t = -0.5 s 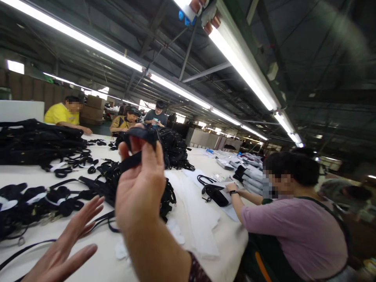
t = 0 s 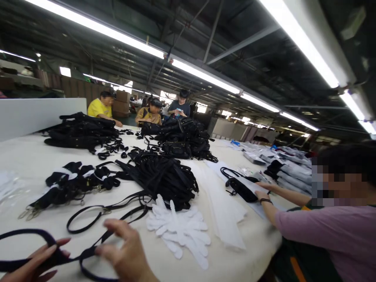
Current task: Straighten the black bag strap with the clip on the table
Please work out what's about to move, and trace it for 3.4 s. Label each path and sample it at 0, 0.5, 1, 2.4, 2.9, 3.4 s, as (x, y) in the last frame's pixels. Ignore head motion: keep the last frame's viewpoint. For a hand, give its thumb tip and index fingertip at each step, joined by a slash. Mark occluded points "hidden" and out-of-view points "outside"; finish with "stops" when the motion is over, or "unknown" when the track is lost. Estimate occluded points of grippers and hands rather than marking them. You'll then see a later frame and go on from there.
black bag strap with metal clips: (73, 258) (93, 241) (93, 241) (109, 264) outside (112, 277)
right hand: (102, 248)/(106, 220) (154, 197)/(153, 190) (156, 153)/(157, 151) (152, 268)/(150, 273) unknown

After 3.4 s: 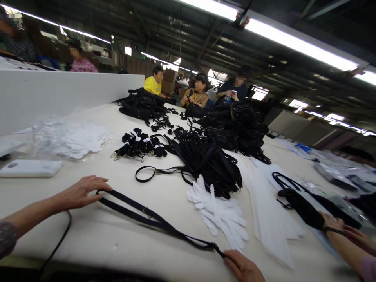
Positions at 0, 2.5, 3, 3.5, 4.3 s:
black bag strap with metal clips: (160, 223) (145, 210) (160, 221) (163, 224) (135, 214)
left hand: (104, 194)/(112, 190) (107, 188)/(115, 187) (97, 191)/(103, 190) (115, 201)/(127, 183) (162, 225)/(164, 226)

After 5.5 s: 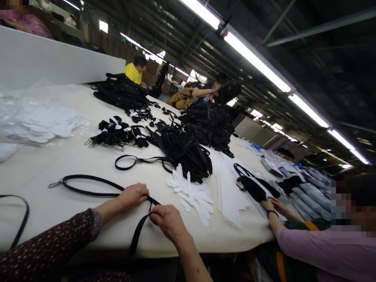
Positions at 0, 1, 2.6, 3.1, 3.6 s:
black bag strap with metal clips: (120, 191) (114, 177) hidden hidden (122, 184)
left hand: (149, 196)/(148, 194) (151, 180)/(151, 182) unknown
right hand: (154, 214)/(149, 216) (141, 195)/(137, 192) unknown

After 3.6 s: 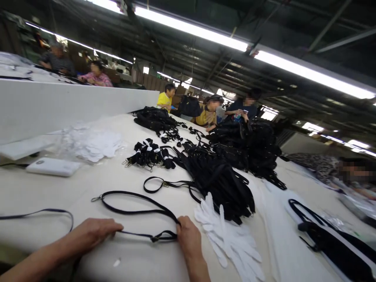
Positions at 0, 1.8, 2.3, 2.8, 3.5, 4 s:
black bag strap with metal clips: (147, 213) (169, 235) (152, 225) (150, 218) (152, 218) (149, 222)
right hand: (183, 224)/(179, 224) (189, 252)/(183, 247) (185, 257)/(185, 248) (189, 237)/(186, 231) (190, 239)/(187, 232) (191, 243)/(189, 241)

